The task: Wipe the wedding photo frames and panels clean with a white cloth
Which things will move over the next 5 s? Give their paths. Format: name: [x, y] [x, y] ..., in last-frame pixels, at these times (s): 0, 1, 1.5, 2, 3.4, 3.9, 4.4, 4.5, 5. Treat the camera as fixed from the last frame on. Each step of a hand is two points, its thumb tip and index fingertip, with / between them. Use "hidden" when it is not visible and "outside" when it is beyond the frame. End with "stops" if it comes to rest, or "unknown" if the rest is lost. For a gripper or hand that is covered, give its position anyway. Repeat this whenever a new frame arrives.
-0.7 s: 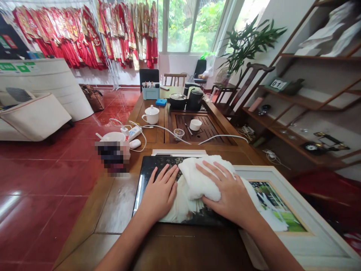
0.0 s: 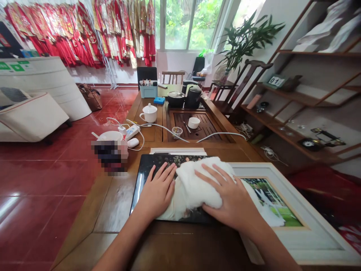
white cloth: [211, 185] [209, 176] [214, 202] [210, 185] [211, 175] [212, 199] [209, 180] [210, 188] [208, 179]
right hand: [205, 200]/[196, 173] [202, 189]/[195, 165] [213, 223]/[200, 192] [205, 199]/[196, 174] [203, 189]/[197, 165] [211, 220]/[199, 190] [202, 194]/[195, 170] [205, 205]/[196, 178] [203, 195]/[194, 170]

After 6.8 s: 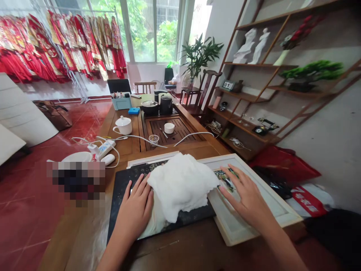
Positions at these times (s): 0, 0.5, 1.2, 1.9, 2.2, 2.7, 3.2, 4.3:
white cloth: [182, 184] [182, 184] [182, 184] [182, 183] [186, 193] [185, 174] [193, 196] [192, 192]
white-framed wedding photo: [237, 191] [231, 185] [220, 174] [215, 172] stops
right hand: [221, 191]/[221, 169] [213, 190]/[212, 175] [210, 174]/[206, 158] [172, 198]/[162, 175] [179, 226]/[166, 188] [179, 195]/[169, 171] [191, 223]/[175, 195] [187, 213]/[175, 188]

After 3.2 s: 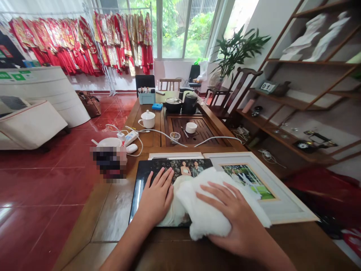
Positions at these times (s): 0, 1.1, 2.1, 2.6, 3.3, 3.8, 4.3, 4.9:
white cloth: [214, 201] [213, 197] [207, 184] [215, 209] [207, 186] [208, 186] [217, 205] [209, 180]
right hand: [211, 227]/[197, 195] [207, 216]/[197, 188] [200, 202]/[193, 177] [207, 232]/[196, 198] [199, 203]/[194, 177] [200, 204]/[193, 178] [209, 228]/[199, 196] [199, 195]/[196, 172]

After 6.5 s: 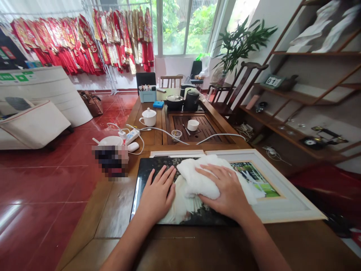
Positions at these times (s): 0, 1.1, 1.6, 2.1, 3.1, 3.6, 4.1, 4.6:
white cloth: [210, 178] [215, 194] [208, 171] [215, 193] [210, 179] [217, 197] [209, 177] [210, 177]
right hand: [201, 194]/[196, 171] [208, 214]/[200, 186] [198, 187]/[192, 165] [208, 213]/[197, 186] [201, 195]/[196, 172] [207, 215]/[197, 187] [200, 195]/[194, 173] [202, 195]/[196, 172]

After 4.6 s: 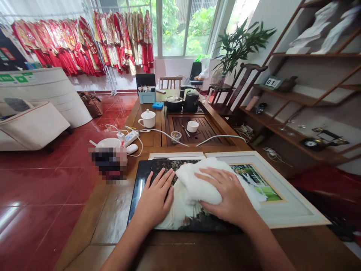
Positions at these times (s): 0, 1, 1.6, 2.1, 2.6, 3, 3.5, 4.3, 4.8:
white cloth: [210, 181] [207, 176] [211, 187] [212, 196] [207, 173] [217, 203] [207, 177] [209, 176] [212, 189]
right hand: [202, 199]/[195, 176] [197, 191]/[192, 168] [205, 205]/[197, 180] [208, 216]/[198, 188] [199, 189]/[193, 167] [212, 228]/[201, 196] [199, 195]/[194, 172] [200, 194]/[194, 171] [206, 208]/[197, 183]

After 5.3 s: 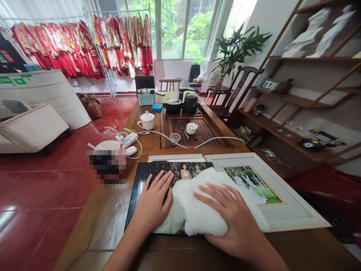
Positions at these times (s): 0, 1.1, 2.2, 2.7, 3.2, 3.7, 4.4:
white cloth: [214, 201] [215, 207] [209, 190] [214, 204] [207, 180] [218, 210] [213, 201]
right hand: [207, 225]/[195, 195] [211, 235]/[197, 202] [205, 210]/[193, 185] [211, 230]/[197, 199] [200, 198]/[194, 175] [212, 232]/[200, 201] [207, 225]/[196, 191]

